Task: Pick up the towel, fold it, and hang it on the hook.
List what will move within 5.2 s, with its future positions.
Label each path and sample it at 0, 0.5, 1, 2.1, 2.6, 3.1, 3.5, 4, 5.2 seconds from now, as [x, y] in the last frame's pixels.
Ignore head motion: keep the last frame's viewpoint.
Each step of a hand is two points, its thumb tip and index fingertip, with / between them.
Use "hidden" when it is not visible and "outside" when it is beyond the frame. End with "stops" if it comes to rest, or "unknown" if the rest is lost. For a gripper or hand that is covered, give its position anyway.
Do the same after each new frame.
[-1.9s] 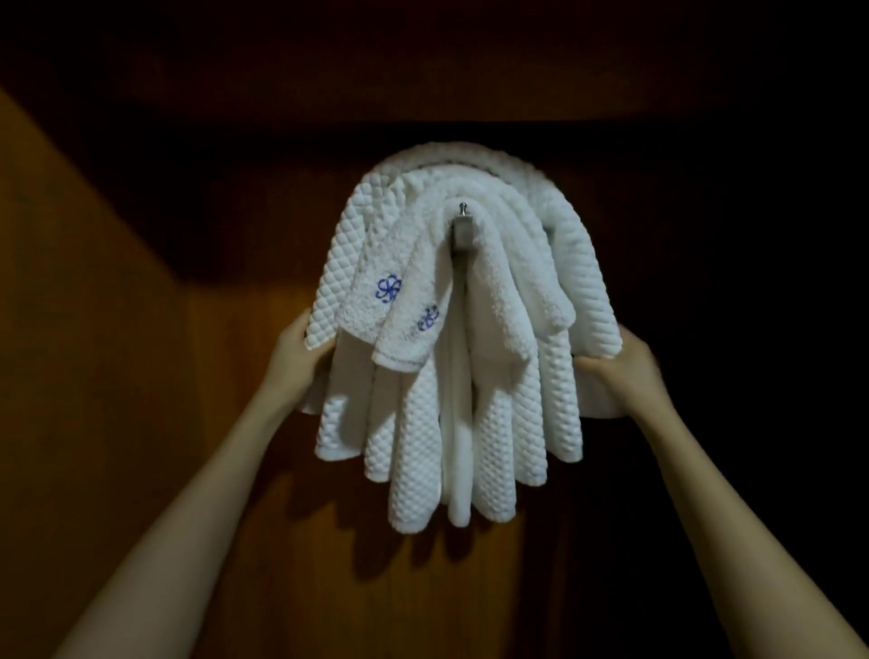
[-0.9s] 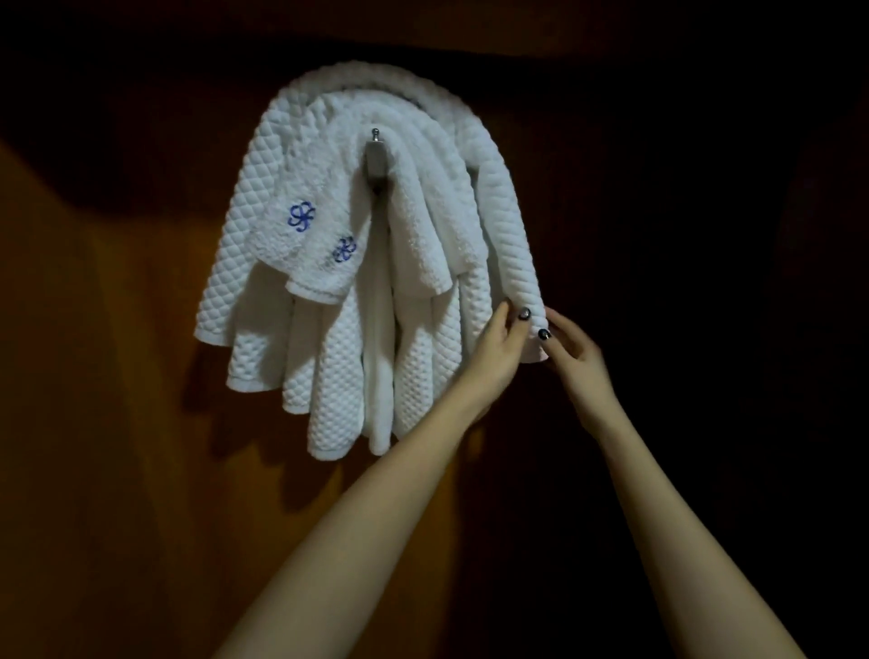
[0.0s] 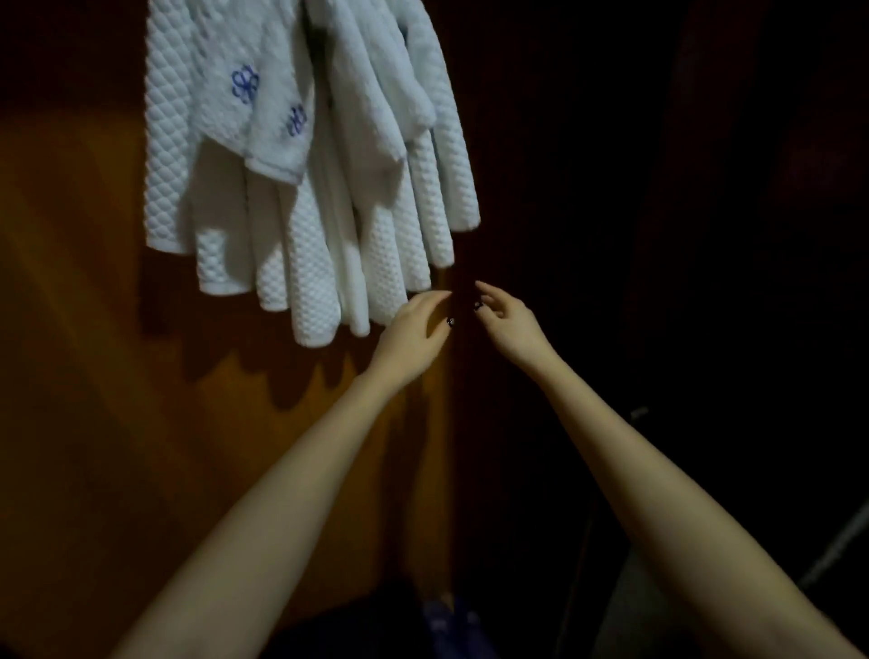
left hand: [448, 317]/[449, 289] outside/[612, 650] outside outside outside outside outside unknown
right hand: [475, 304]/[476, 281] outside outside outside outside unknown

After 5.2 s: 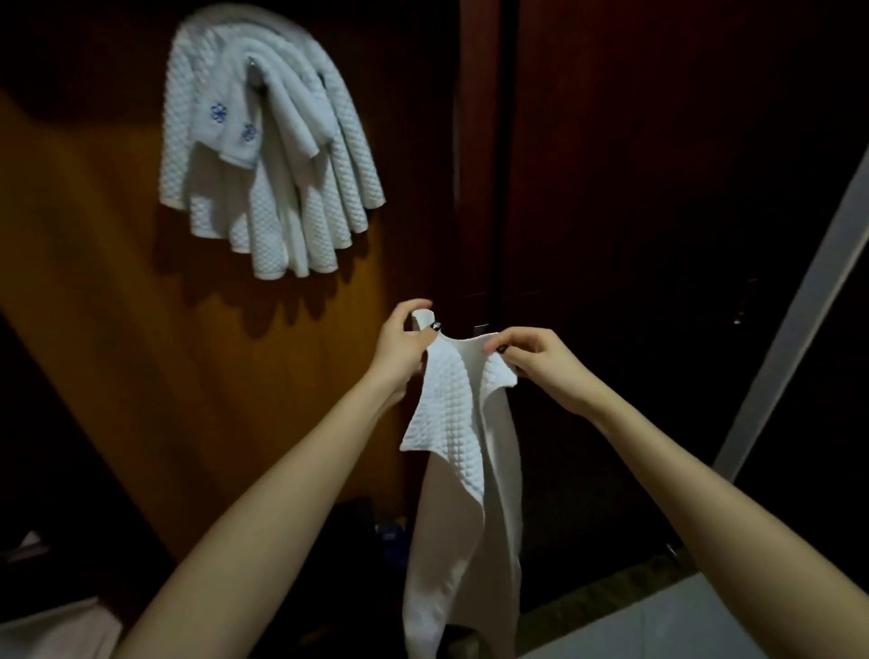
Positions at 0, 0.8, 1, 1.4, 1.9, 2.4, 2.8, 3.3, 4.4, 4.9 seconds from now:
white waffle-textured towel: [464, 489] [416, 483] [425, 480] [459, 475] [462, 495] [499, 484] [525, 462] [490, 485] [493, 505] [496, 514]
left hand: [434, 329]/[434, 311] [417, 347]/[399, 361] [431, 374]/[419, 369] [442, 347]/[433, 360] [437, 351]/[421, 360] [434, 373]/[404, 384] [413, 406]/[403, 412] [415, 328]/[398, 324] [434, 334]/[431, 340] [467, 351]/[472, 325]
right hand: [508, 357]/[483, 358] [449, 354]/[449, 361] [434, 360]/[436, 363] [476, 355]/[476, 345] [498, 345]/[500, 354] [506, 315]/[515, 322] [547, 319]/[557, 325] [567, 318]/[586, 323] [487, 376]/[477, 362] [479, 339]/[478, 343]

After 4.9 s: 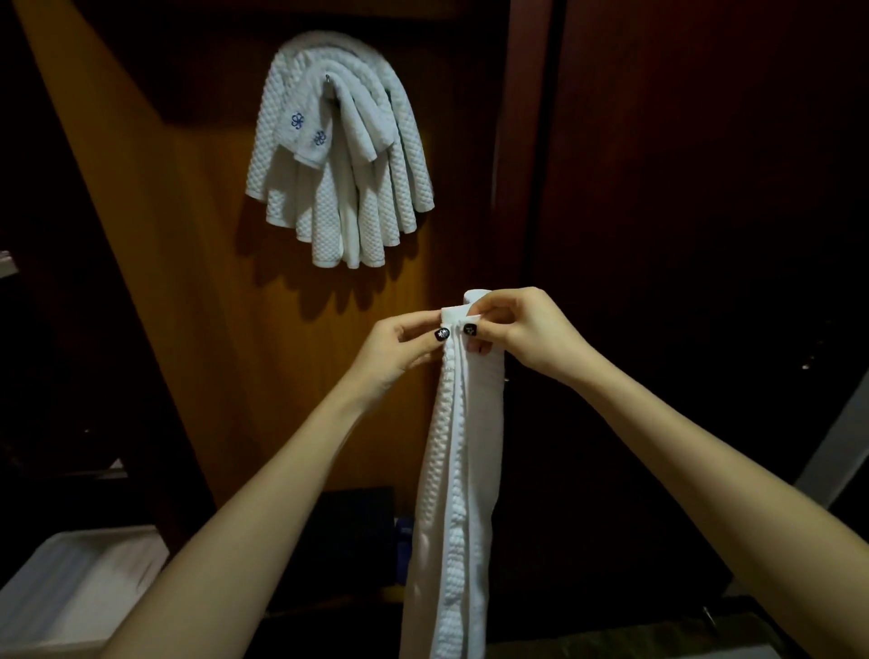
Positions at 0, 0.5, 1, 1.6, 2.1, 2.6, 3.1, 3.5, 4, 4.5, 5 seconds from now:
white waffle-textured towel: [458, 482] [451, 476] [447, 477] [431, 448] [440, 429] [455, 444] [464, 381] [458, 376] [481, 369] [473, 371] [473, 399]
left hand: [453, 333]/[461, 310] [439, 315]/[447, 306] [458, 335]/[451, 308] [403, 278]/[408, 263] [404, 224]/[410, 210] [433, 360]/[408, 353] [447, 349]/[423, 360] [435, 329]/[427, 337] [454, 330]/[446, 343] [450, 314]/[442, 286] [457, 316]/[457, 281]
right hand: [469, 325]/[467, 329] [450, 303]/[455, 303] [445, 304]/[467, 306] [464, 281]/[497, 284] [467, 285]/[442, 238] [475, 277]/[459, 228] [482, 223]/[472, 176] [482, 202]/[480, 157] [485, 178]/[487, 135] [524, 181]/[519, 148] [506, 229]/[506, 187]

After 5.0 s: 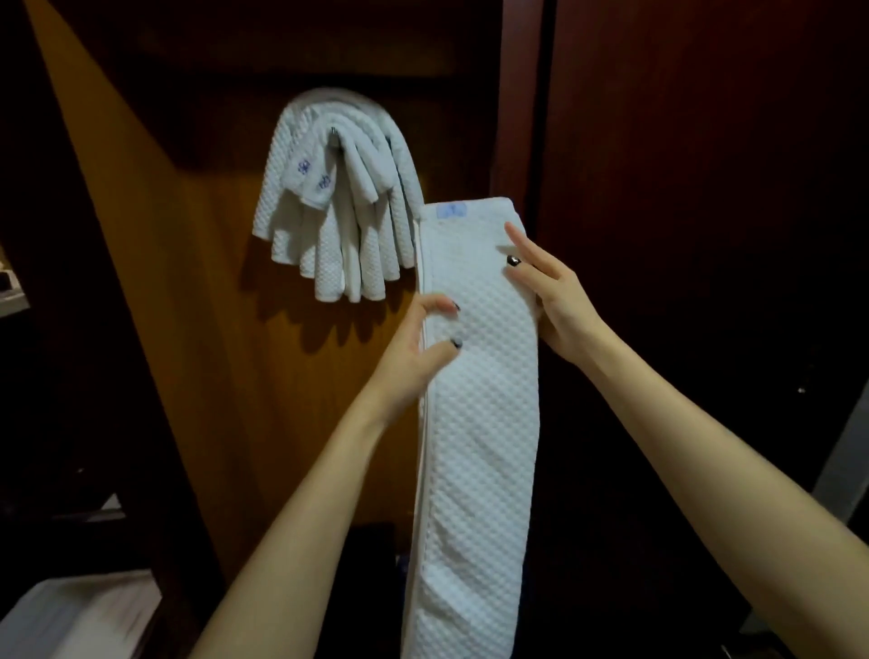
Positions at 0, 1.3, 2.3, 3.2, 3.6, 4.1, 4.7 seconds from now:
white waffle-textured towel: [478, 428] [485, 410] [473, 384] [400, 373] [339, 302] [320, 143] [320, 107]
left hand: [460, 347]/[459, 314] [470, 421]/[459, 403] [440, 412]/[419, 355] [367, 365]/[367, 374] [310, 322]/[314, 319] [248, 142]/[250, 153] [268, 92]/[271, 102]
right hand: [504, 264]/[503, 226] [505, 251]/[506, 211] [527, 212]/[529, 170] [545, 234]/[555, 192] [501, 194]/[510, 147] [453, 110]/[453, 84] [437, 108]/[445, 101]

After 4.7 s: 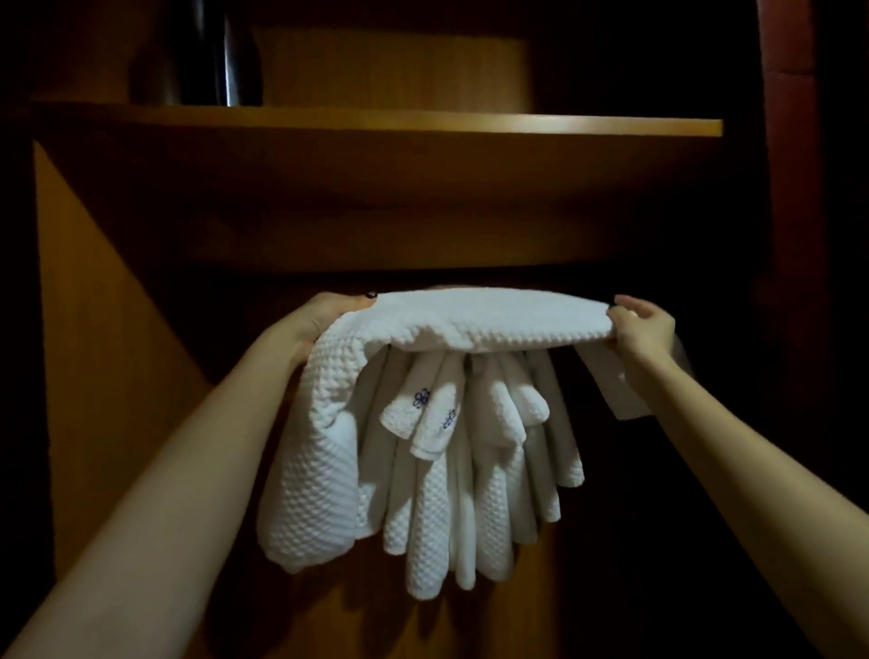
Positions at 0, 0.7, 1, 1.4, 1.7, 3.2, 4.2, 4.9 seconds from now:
white waffle-textured towel: [441, 317] [447, 331] [462, 335] [477, 334] [469, 298] [475, 332] [426, 518] hidden
left hand: [373, 304]/[379, 317] [399, 349]/[402, 360] [389, 367]/[390, 358] [419, 374]/[405, 350] [417, 304]/[418, 292] [455, 519]/[417, 490] outside unknown
right hand: [609, 309]/[611, 298] [591, 415]/[577, 424] [598, 413]/[582, 439] [509, 369]/[504, 322] [516, 323]/[511, 309] [523, 507]/[527, 483] outside unknown

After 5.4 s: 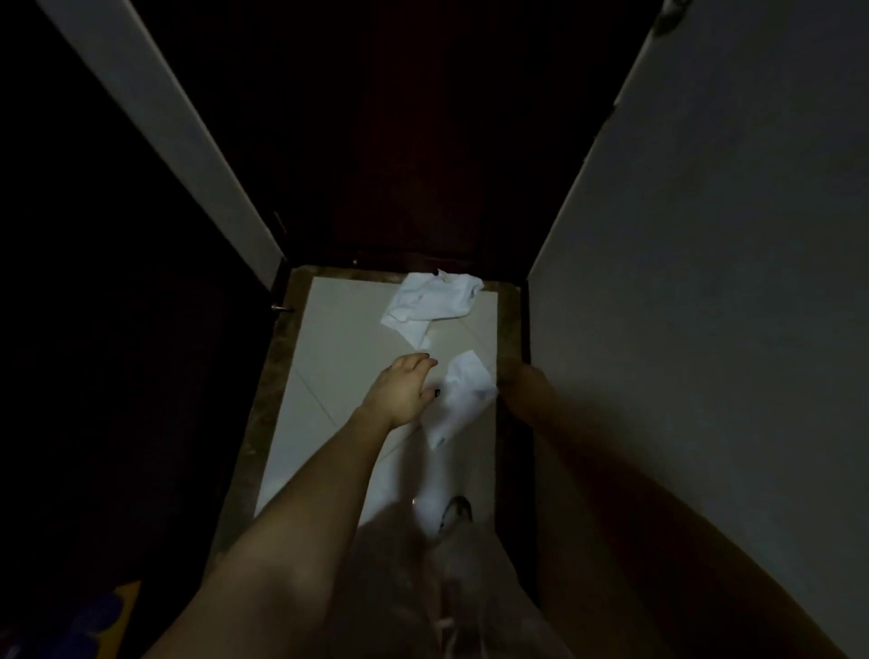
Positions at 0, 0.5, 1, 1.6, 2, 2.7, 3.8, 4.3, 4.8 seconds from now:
small white washcloth: [458, 395] [458, 395] [453, 404] [458, 351] [439, 257] [95, 45] outside hidden hidden
left hand: [436, 388]/[432, 356] [457, 370]/[453, 355] [453, 366]/[444, 359] [459, 336]/[462, 337] [430, 187]/[431, 186] outside unknown
right hand: [501, 381]/[501, 368] [492, 376]/[498, 367] [481, 385]/[490, 382] [474, 330]/[482, 316] [459, 172]/[459, 145] outside unknown

